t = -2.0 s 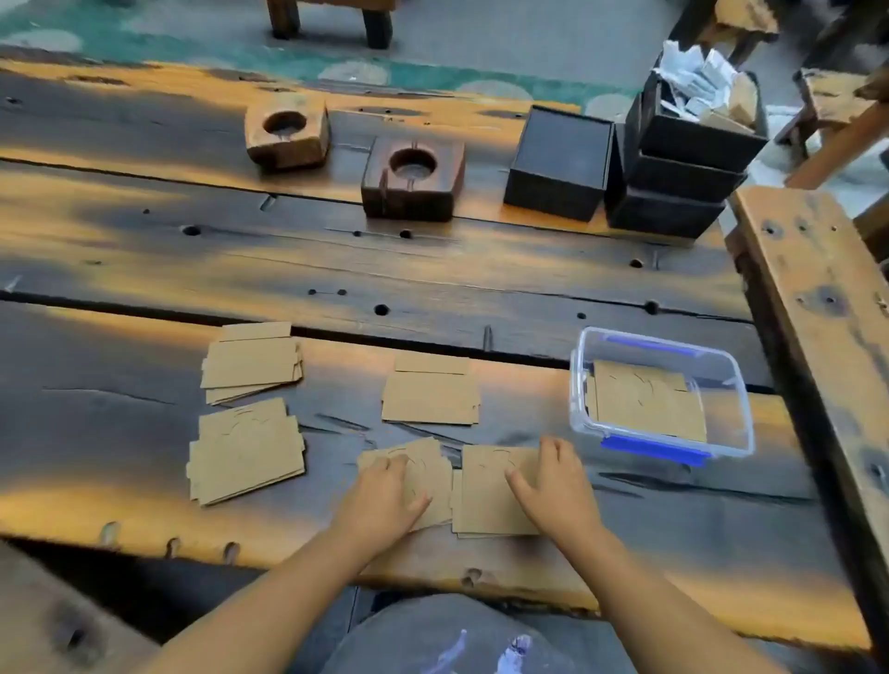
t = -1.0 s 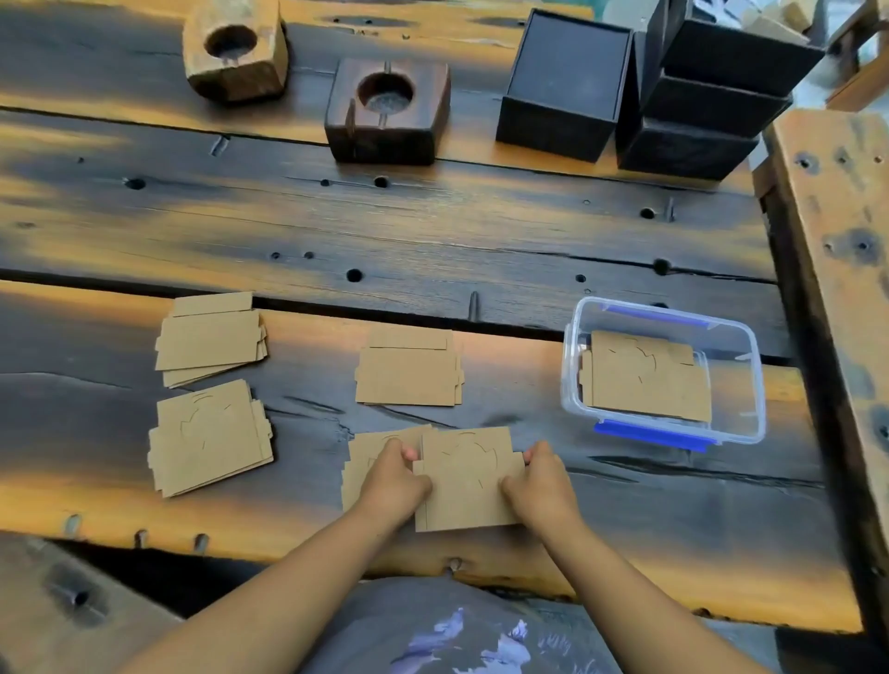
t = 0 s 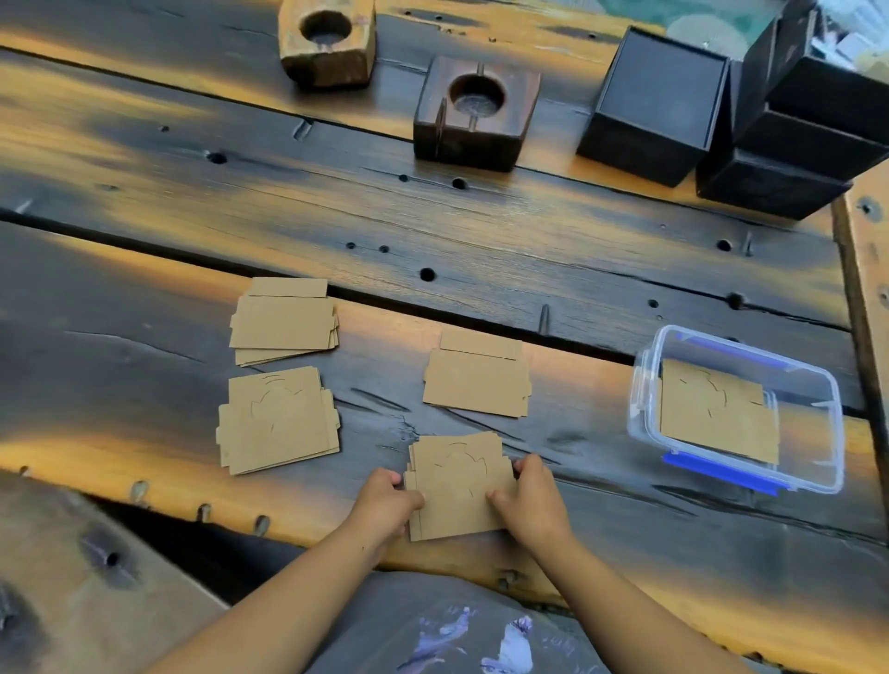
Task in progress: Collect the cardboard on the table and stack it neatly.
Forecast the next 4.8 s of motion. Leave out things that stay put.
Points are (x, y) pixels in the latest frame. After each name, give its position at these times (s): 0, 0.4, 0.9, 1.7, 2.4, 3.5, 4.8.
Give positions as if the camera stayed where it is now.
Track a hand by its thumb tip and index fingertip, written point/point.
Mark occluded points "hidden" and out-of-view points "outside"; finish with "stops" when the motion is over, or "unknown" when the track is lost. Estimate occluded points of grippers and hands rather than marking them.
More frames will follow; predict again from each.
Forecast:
brown die-cut cardboard stack: (457, 485) (459, 443) (478, 369) (483, 386) (329, 420) (274, 417) (276, 316)
left hand: (423, 497)/(413, 483) (428, 451)/(409, 447) (445, 366)/(427, 355) (448, 392)/(442, 385) (280, 438)/(264, 429) (226, 436)/(212, 422) (242, 322)/(225, 314)
right hand: (495, 488)/(510, 472) (492, 443)/(517, 443) (508, 376)/(530, 375) (507, 389)/(527, 384) (365, 412)/(380, 397) (311, 407)/(327, 397) (294, 314)/(330, 304)

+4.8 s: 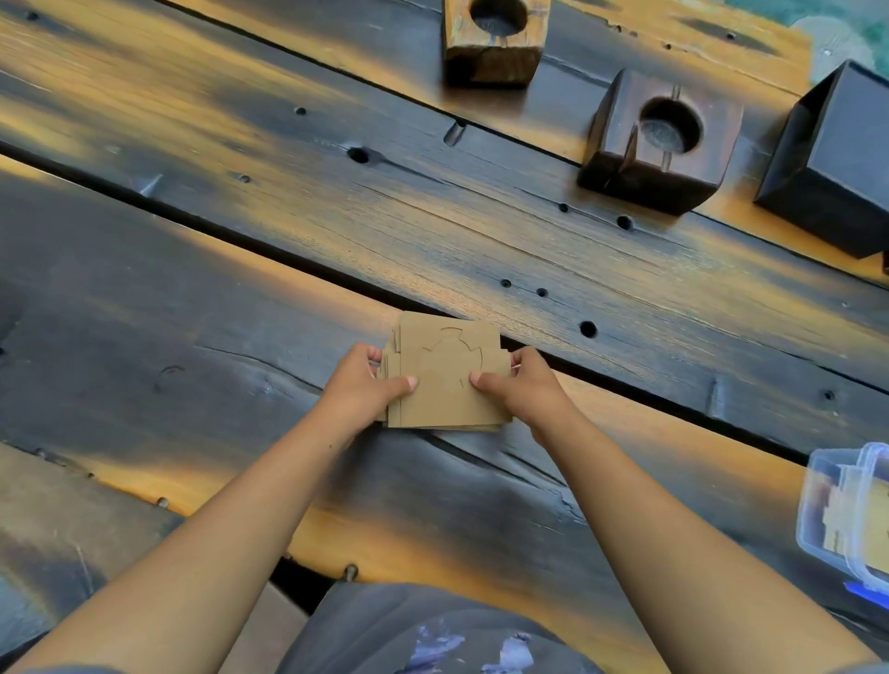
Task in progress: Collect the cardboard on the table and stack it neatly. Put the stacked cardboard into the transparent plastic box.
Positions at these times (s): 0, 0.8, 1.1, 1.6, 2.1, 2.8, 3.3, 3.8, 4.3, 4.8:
brown die-cut cardboard stack: (447, 372) (446, 370) (466, 404) (566, 467) (793, 630) (881, 598) outside (856, 506) (822, 509) (862, 508)
left hand: (416, 379)/(390, 362) (422, 369)/(399, 356) (439, 415)/(426, 400) (557, 511)/(549, 485) outside outside outside outside outside/(847, 509) outside
right hand: (469, 374)/(500, 362) (465, 372)/(496, 362) (486, 414)/(521, 406) (624, 523)/(647, 510) outside outside outside outside outside outside

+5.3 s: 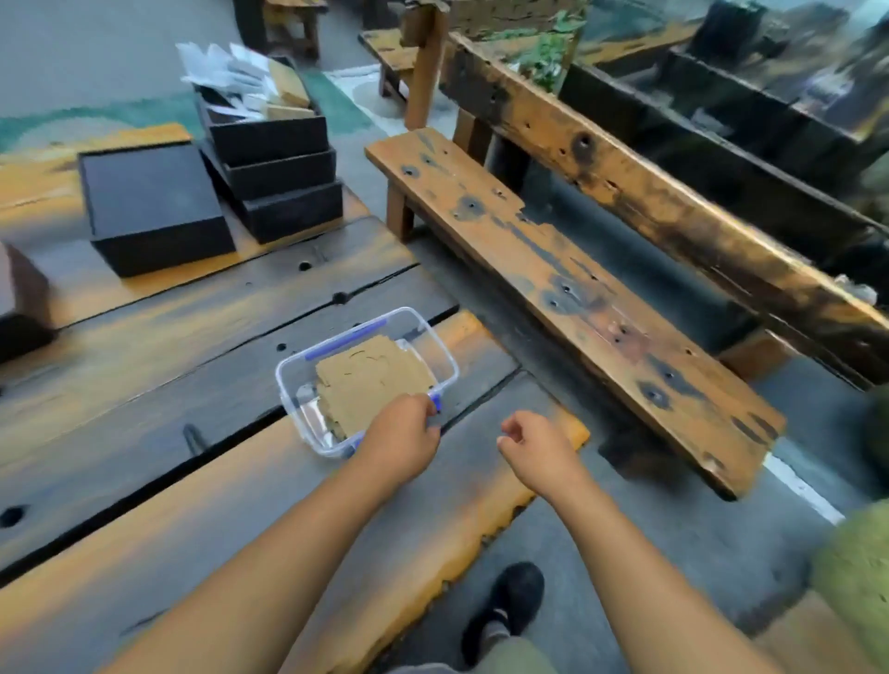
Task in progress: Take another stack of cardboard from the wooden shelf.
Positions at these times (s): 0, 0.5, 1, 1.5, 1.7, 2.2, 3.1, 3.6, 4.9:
left hand: (428, 425)/(429, 421) (770, 566)/(763, 557) outside unknown
right hand: (500, 437)/(504, 436) outside outside unknown

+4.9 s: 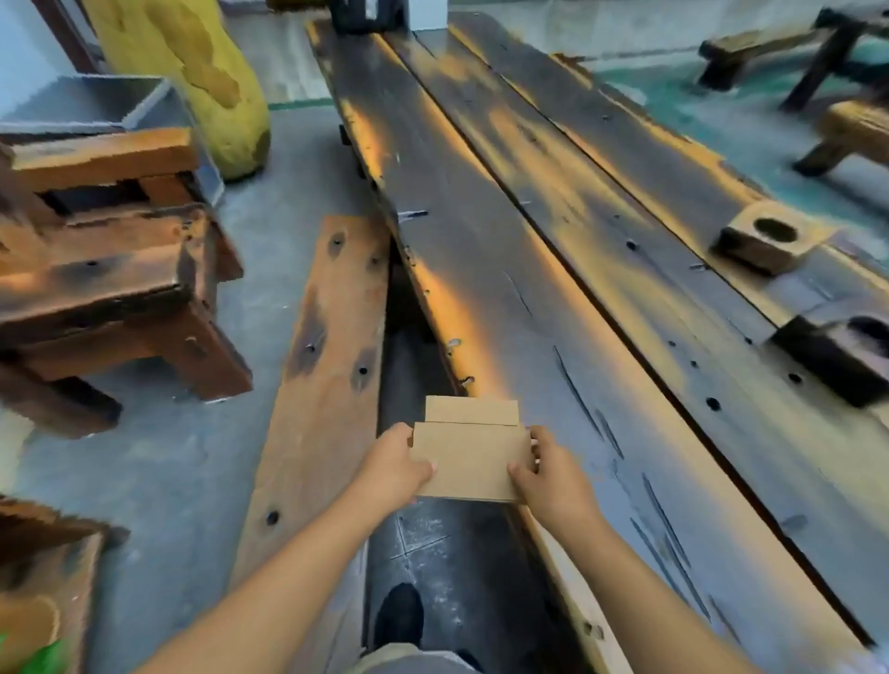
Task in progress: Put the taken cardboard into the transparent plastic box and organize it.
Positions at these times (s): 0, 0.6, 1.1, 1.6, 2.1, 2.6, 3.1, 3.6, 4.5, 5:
brown cardboard stack with flap: (471, 450) (706, 520) outside outside outside outside outside outside outside outside
left hand: (431, 463)/(423, 447) (664, 491)/(657, 477) outside outside outside outside outside outside outside outside
right hand: (516, 464)/(517, 436) (747, 567)/(769, 546) outside outside outside outside outside outside outside outside

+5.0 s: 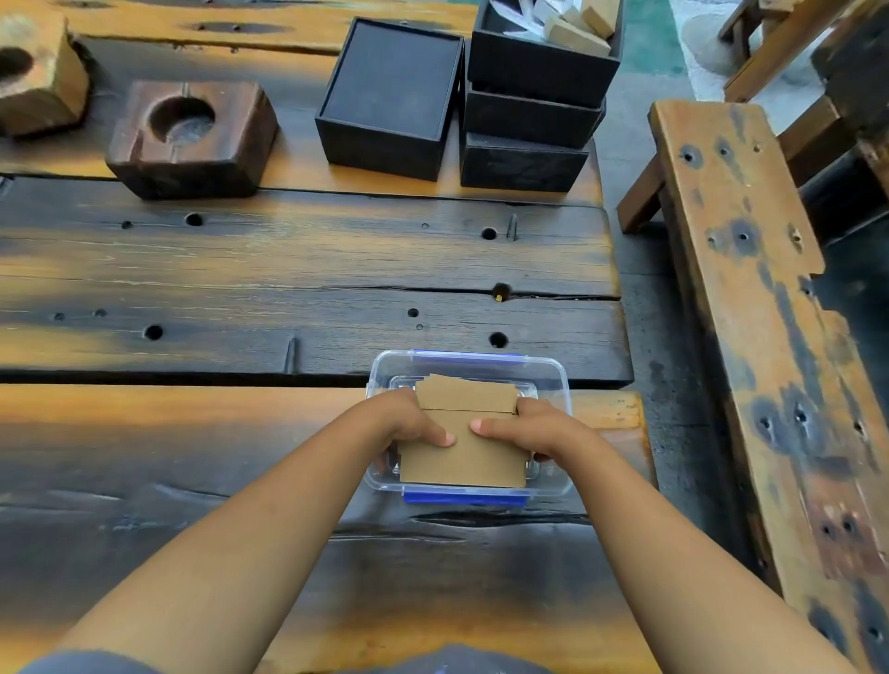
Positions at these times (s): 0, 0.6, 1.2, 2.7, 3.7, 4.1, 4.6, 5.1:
left hand: (459, 443)/(423, 417) (452, 453)/(430, 431) (461, 451)/(424, 432) (442, 430)/(428, 414) (453, 442)/(415, 422) (448, 443)/(421, 421) (448, 451)/(418, 429) (458, 450)/(410, 420)
right hand: (469, 425)/(490, 419) (476, 427)/(488, 419) (480, 448)/(500, 432) (478, 426)/(502, 415) (480, 427)/(496, 422) (475, 434)/(503, 427) (474, 439)/(507, 416) (474, 455)/(510, 420)

